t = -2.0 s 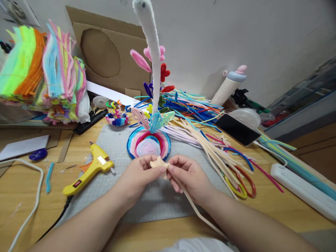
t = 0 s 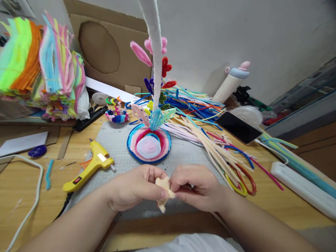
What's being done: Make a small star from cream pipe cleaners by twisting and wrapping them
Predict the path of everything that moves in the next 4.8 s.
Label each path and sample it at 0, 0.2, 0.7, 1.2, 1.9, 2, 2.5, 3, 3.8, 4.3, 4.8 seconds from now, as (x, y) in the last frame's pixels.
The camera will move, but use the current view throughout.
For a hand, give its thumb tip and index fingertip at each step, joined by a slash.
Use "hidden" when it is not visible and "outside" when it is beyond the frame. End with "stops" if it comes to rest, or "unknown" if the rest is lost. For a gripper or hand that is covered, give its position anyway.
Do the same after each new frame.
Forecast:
cream pipe cleaner star with long tail: (164, 191) (164, 191) (165, 189) (164, 185) (160, 174) (158, 171) (158, 172) (160, 171) (166, 170) stops
left hand: (172, 200)/(166, 195) (172, 200)/(166, 197) (172, 197)/(167, 192) (172, 192)/(168, 187) (172, 181)/(166, 180) (169, 178)/(165, 177) (167, 179)/(165, 178) (163, 175)/(166, 175) (163, 170)/(168, 173) (163, 168)/(168, 167) (162, 168)/(168, 169)
right hand: (174, 197)/(174, 198) (173, 197)/(174, 199) (174, 194)/(174, 196) (172, 189)/(173, 192) (169, 180)/(171, 181) (168, 178)/(170, 176) (168, 177)/(171, 176) (169, 173)/(172, 174) (167, 170)/(171, 174) (171, 169)/(166, 169) (170, 173)/(166, 172)

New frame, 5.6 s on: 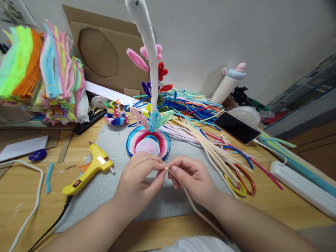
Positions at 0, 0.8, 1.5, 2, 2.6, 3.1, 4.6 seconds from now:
cream pipe cleaner star with long tail: (166, 169) (167, 175) (170, 182) (169, 180) (169, 182) (184, 175) hidden
left hand: (162, 172)/(168, 172) (166, 166)/(163, 168) (170, 173)/(166, 170) (169, 170)/(167, 171) (170, 174)/(169, 175) (159, 161)/(159, 159) (171, 182)/(172, 182)
right hand: (172, 167)/(167, 171) (167, 165)/(166, 166) (168, 172)/(165, 172) (168, 170)/(166, 170) (168, 172)/(166, 171) (187, 176)/(187, 179) unknown

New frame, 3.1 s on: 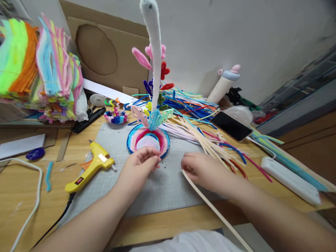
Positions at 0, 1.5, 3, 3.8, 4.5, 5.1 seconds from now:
cream pipe cleaner star with long tail: (184, 171) hidden (249, 236) (233, 224) (164, 159) (164, 168)
left hand: (162, 156)/(161, 155) (172, 177)/(173, 177) (174, 183)/(177, 184) (179, 185)/(179, 184) (163, 157)/(162, 157) (167, 162)/(162, 166)

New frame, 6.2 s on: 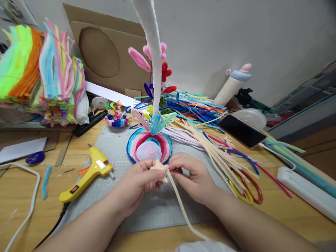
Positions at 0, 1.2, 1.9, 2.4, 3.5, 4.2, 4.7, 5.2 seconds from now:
cream pipe cleaner star with long tail: (160, 169) (158, 171) (158, 173) (159, 174) (161, 178) (164, 182) (166, 176) (162, 172)
left hand: (167, 171)/(162, 176) (168, 175)/(161, 178) (168, 177)/(164, 180) (166, 176)/(162, 182) (168, 183)/(164, 187) (173, 190)/(166, 189) (174, 181)/(168, 183) (168, 176)/(165, 181)
right hand: (172, 172)/(167, 173) (172, 175)/(166, 176) (170, 176)/(166, 176) (167, 175)/(170, 176) (169, 179)/(171, 185) (174, 184)/(170, 184) (171, 173)/(172, 175) (169, 171)/(172, 174)

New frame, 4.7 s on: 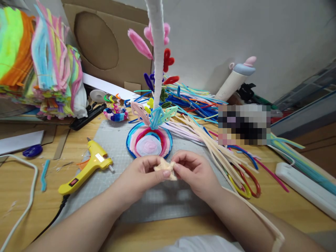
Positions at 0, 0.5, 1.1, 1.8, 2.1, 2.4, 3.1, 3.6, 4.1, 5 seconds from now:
cream pipe cleaner star with long tail: (166, 169) (162, 165) (162, 161) (161, 163) (160, 160) (160, 160) (161, 169) (164, 167) (161, 166) (164, 161)
left hand: (174, 173)/(168, 176) (168, 169)/(165, 174) (167, 162)/(165, 166) (172, 166)/(166, 164) (168, 160)/(164, 162) (169, 161)/(165, 161) (169, 177)/(167, 176) (172, 169)/(165, 169) (168, 169)/(168, 163) (164, 159)/(165, 159)
right hand: (171, 166)/(173, 168) (169, 164)/(172, 167) (176, 157)/(168, 162) (169, 166)/(169, 169) (170, 165)/(168, 166) (173, 165)/(168, 166) (177, 172)/(170, 173) (175, 171)/(172, 172) (168, 167)/(167, 169) (175, 168)/(174, 169)

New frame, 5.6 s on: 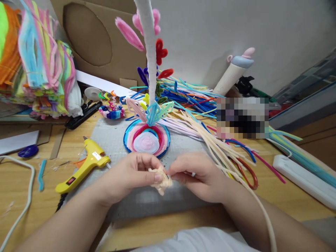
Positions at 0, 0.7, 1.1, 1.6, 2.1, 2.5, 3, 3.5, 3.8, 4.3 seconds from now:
cream pipe cleaner star with long tail: (162, 180) (163, 159) (163, 161) (160, 161) (158, 156) (157, 156) (157, 166) (164, 176) (163, 163) (163, 162)
left hand: (165, 176)/(165, 177) (164, 159)/(161, 159) (168, 164)/(165, 161) (167, 165)/(165, 157) (163, 156)/(162, 154) (160, 154)/(160, 153) (164, 168)/(164, 168) (166, 170)/(163, 171) (166, 162)/(160, 161) (166, 165)/(167, 162)
right hand: (174, 176)/(167, 180) (170, 159)/(171, 161) (166, 161)/(167, 162) (164, 161)/(165, 162) (168, 158)/(167, 158) (167, 162)/(168, 163) (172, 170)/(165, 173) (168, 173)/(171, 170) (169, 165)/(171, 166) (168, 163)/(165, 165)

